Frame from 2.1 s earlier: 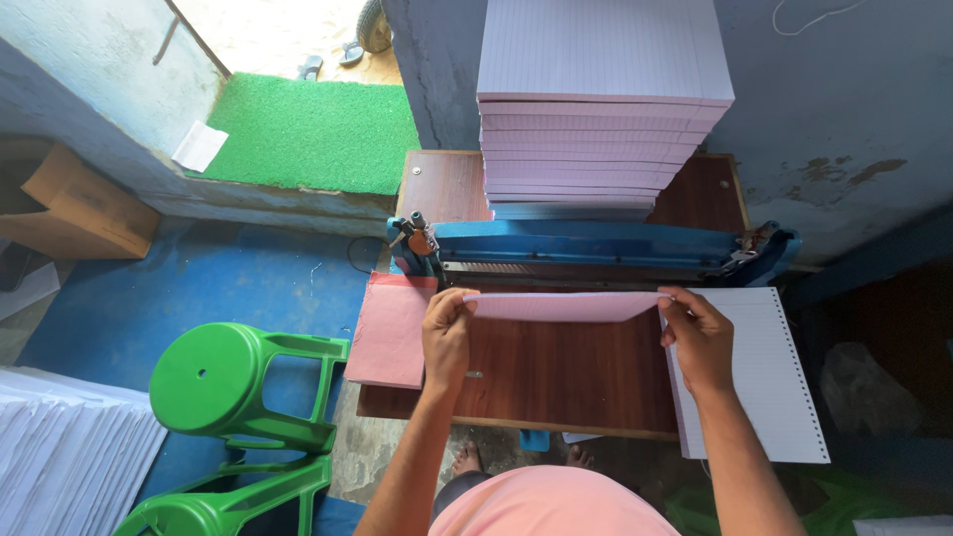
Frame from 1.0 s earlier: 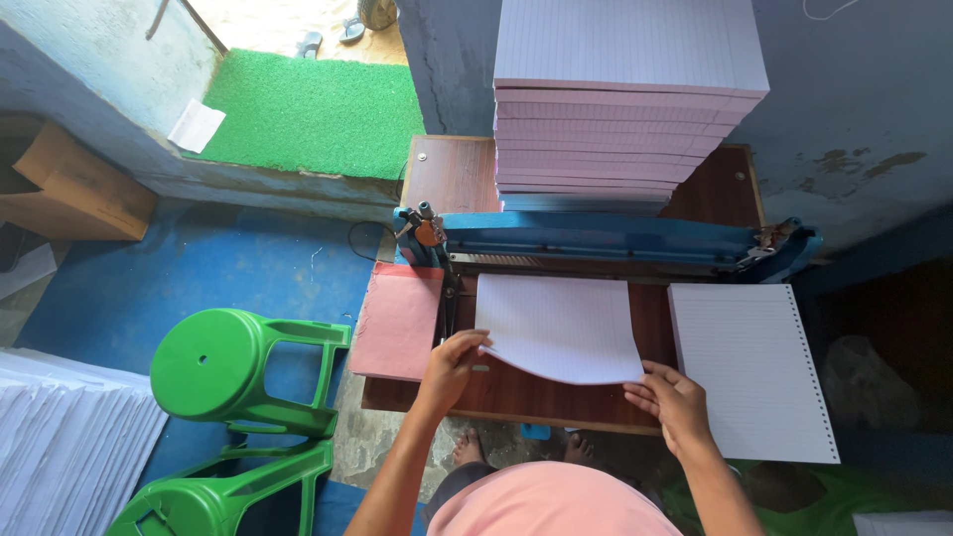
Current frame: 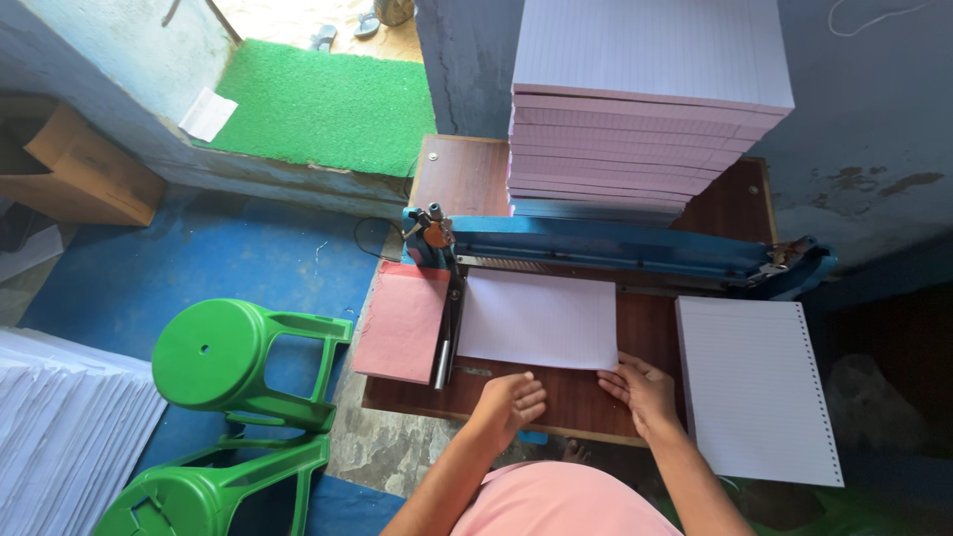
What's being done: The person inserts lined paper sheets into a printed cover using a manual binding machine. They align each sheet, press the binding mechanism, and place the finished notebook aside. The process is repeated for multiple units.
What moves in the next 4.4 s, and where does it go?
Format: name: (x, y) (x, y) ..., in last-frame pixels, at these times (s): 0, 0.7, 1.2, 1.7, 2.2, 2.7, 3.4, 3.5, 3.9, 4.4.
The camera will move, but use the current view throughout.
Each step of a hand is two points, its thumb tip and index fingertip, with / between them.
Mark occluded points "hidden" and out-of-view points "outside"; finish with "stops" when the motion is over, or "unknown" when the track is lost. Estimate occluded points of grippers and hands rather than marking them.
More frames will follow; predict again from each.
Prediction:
bunch of lined paper sheets: (539, 319) (551, 316) (565, 321) (553, 322) (542, 329) (536, 329) (534, 329) (535, 331) (540, 333) (550, 352)
left hand: (528, 374)/(529, 377) (533, 353)/(528, 356) (551, 347)/(538, 352) (542, 355)/(532, 353) (527, 365)/(520, 363) (513, 360)/(512, 365) (510, 368)/(509, 367) (504, 367)/(512, 363) (513, 363)/(521, 365) (518, 399)/(525, 403)
right hand: (620, 362)/(613, 354) (627, 334)/(620, 331) (644, 335)/(637, 334) (631, 337)/(627, 335) (617, 340)/(616, 336) (610, 343)/(611, 339) (607, 343)/(608, 342) (606, 345)/(607, 343) (614, 344)/(610, 341) (625, 395)/(623, 395)

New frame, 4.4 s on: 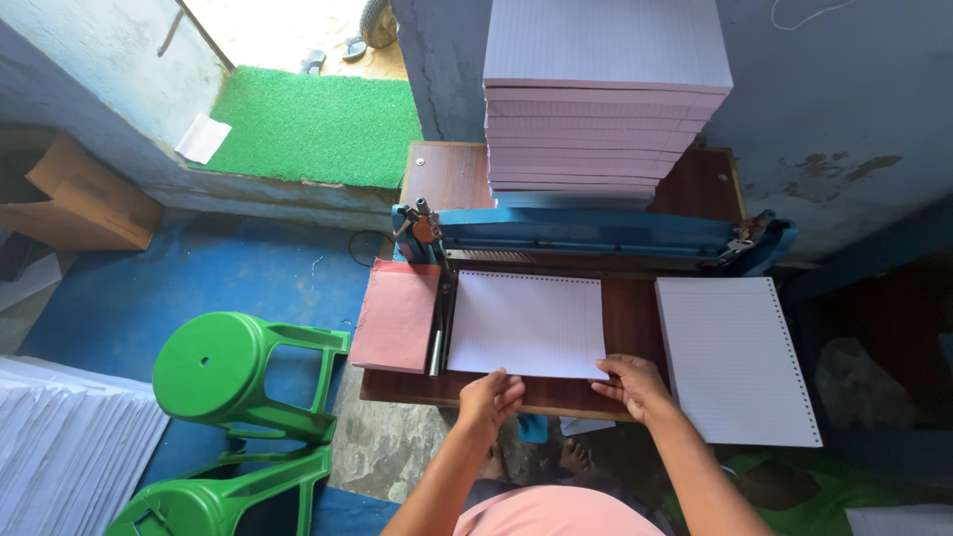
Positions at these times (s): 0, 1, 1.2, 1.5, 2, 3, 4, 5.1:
bunch of lined paper sheets: (527, 325) (568, 306) (628, 288) (660, 300) (773, 357) (783, 353) (787, 345) (752, 345)
left hand: (500, 369)/(508, 373) (557, 327)/(571, 309) (585, 293)/(591, 277) (616, 291)/(620, 278) (720, 336)/(717, 332) (717, 340)/(705, 332) (745, 330)/(722, 321) (637, 231)/(637, 223)
right hand: (596, 357)/(595, 358) (641, 323)/(631, 318) (656, 326)/(653, 312) (718, 338)/(707, 333) (833, 381)/(821, 380) (828, 373)/(835, 362) (850, 327)/(823, 351) (720, 96)/(734, 72)

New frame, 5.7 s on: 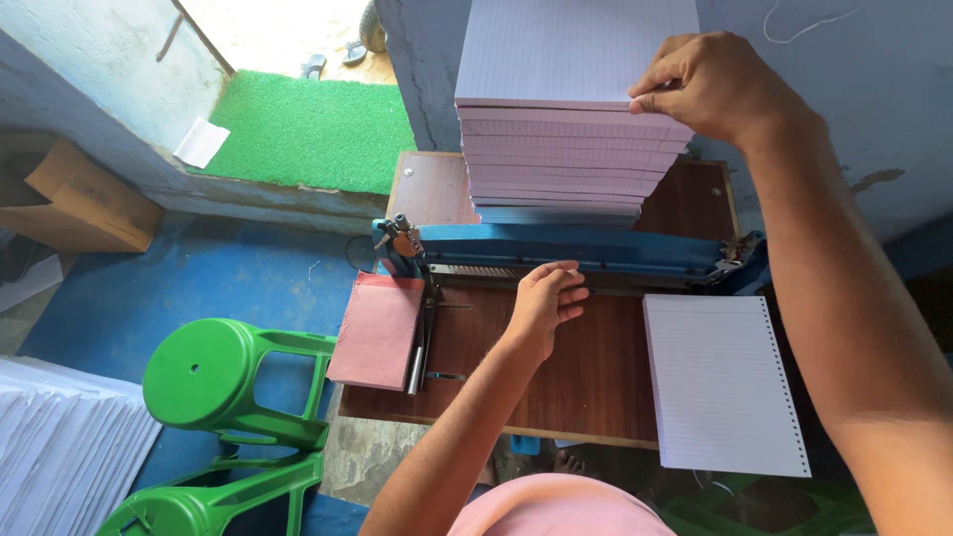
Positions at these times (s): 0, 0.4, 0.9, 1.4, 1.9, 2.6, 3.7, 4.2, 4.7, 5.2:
bunch of lined paper sheets: (578, 45) (579, 39) (579, 39) (579, 37) (577, 37) (583, 74) (515, 342) (519, 327) stops
left hand: (569, 273)/(575, 264) (567, 260)/(576, 250) (590, 146)/(604, 131) (597, 134)/(613, 119) (575, 60)/(590, 80) (566, 111)/(580, 128) (462, 384)/(469, 387) (465, 360)/(473, 359) (469, 378)/(477, 382) (471, 375)/(480, 376)
right hand: (634, 104)/(635, 93) (638, 93)/(643, 81) (641, 88)/(647, 80) (641, 78)/(645, 72) (641, 93)/(644, 81) (738, 110)/(715, 130) (585, 390)/(575, 391) (573, 367)/(568, 371) (583, 382)/(579, 387) (585, 378)/(583, 381)

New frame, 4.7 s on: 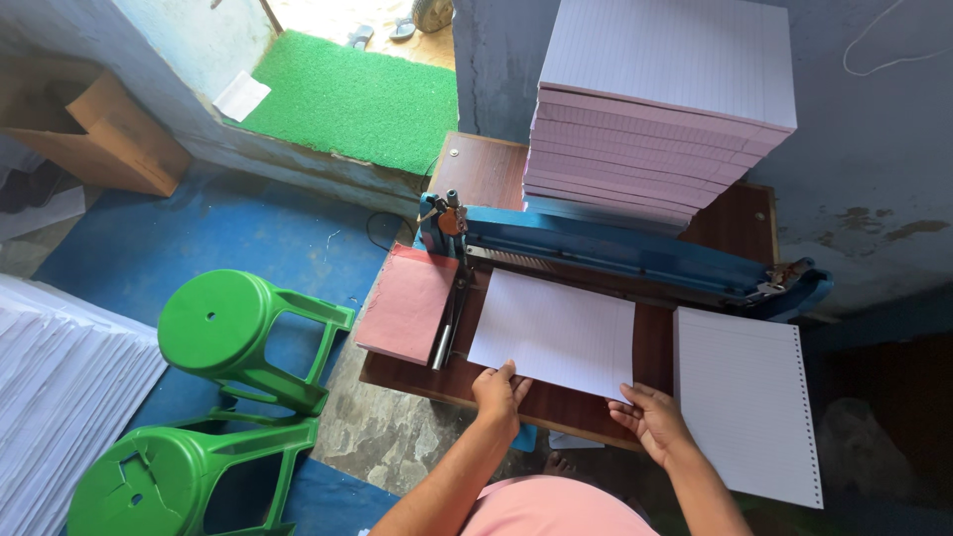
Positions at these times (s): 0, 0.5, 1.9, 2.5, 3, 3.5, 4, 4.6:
bunch of lined paper sheets: (555, 333) (556, 329) (567, 337) (569, 335) (563, 326) (545, 313) (533, 310) (534, 312)
left hand: (509, 361)/(516, 366) (511, 358)/(519, 361) (515, 359)/(520, 363) (516, 353)/(520, 360) (516, 339)/(522, 343) (504, 333)/(510, 337) (491, 328)/(498, 331) (495, 326)/(488, 337)
right hand: (623, 381)/(617, 386) (625, 378)/(622, 381) (631, 398)/(626, 398) (634, 394)/(629, 393) (627, 375)/(621, 375) (608, 347)/(603, 351) (594, 346)/(588, 349) (585, 354)/(600, 342)

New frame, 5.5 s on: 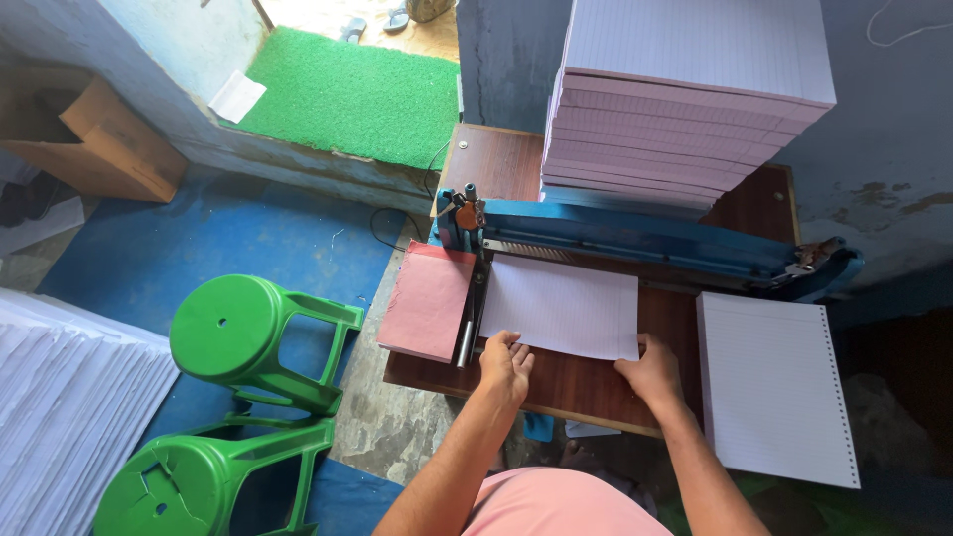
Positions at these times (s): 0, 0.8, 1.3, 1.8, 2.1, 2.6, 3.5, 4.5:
bunch of lined paper sheets: (560, 307) (556, 309) (559, 307) (558, 308) (557, 310) (560, 314) (587, 349) (735, 364)
left hand: (514, 331)/(515, 333) (507, 338)/(508, 339) (510, 336)/(511, 337) (508, 337)/(509, 338) (502, 337)/(509, 338) (506, 350)/(511, 353) (590, 390)/(607, 361) (690, 340)/(688, 332)
right hand: (617, 359)/(633, 338) (606, 363)/(629, 337) (608, 360)/(632, 334) (606, 362)/(630, 335) (604, 366)/(628, 336) (627, 361)/(626, 349) (663, 387)/(664, 389) (807, 404)/(799, 390)

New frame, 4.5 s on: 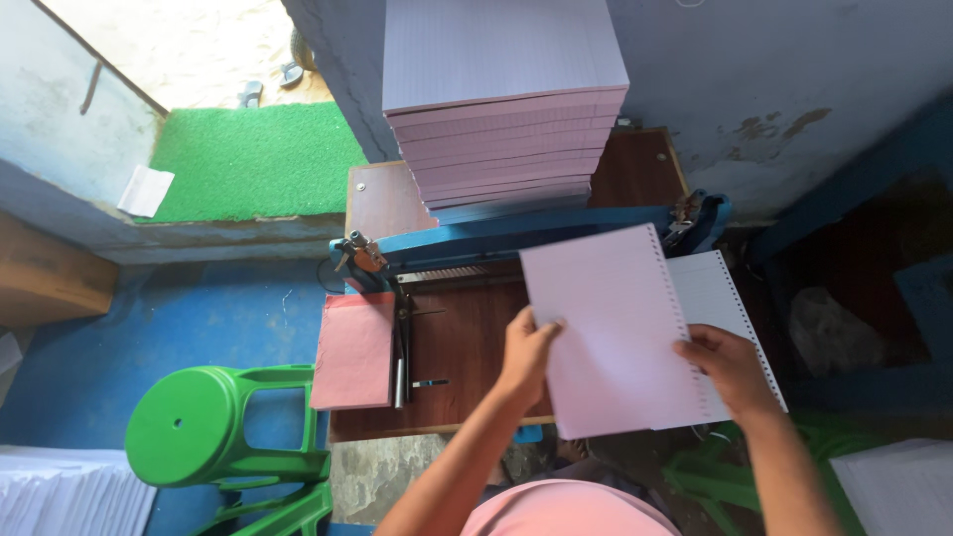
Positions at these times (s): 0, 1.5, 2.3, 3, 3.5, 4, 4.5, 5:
bunch of lined paper sheets: (610, 331) (708, 336) (703, 334) (694, 334) stops
left hand: (560, 322)/(561, 314) (660, 310)/(648, 311) (679, 317)/(661, 307) (627, 295)/(604, 289) (568, 283)/(573, 281) (546, 300)/(554, 298) (539, 306)/(546, 303) (545, 235)/(553, 235)
right hand: (679, 349)/(674, 338) (761, 338)/(770, 326) (753, 312)/(758, 323) (767, 237)/(782, 227) (584, 88)/(587, 62) (564, 78)/(563, 69) (569, 72)/(565, 64) (571, 62)/(570, 60)

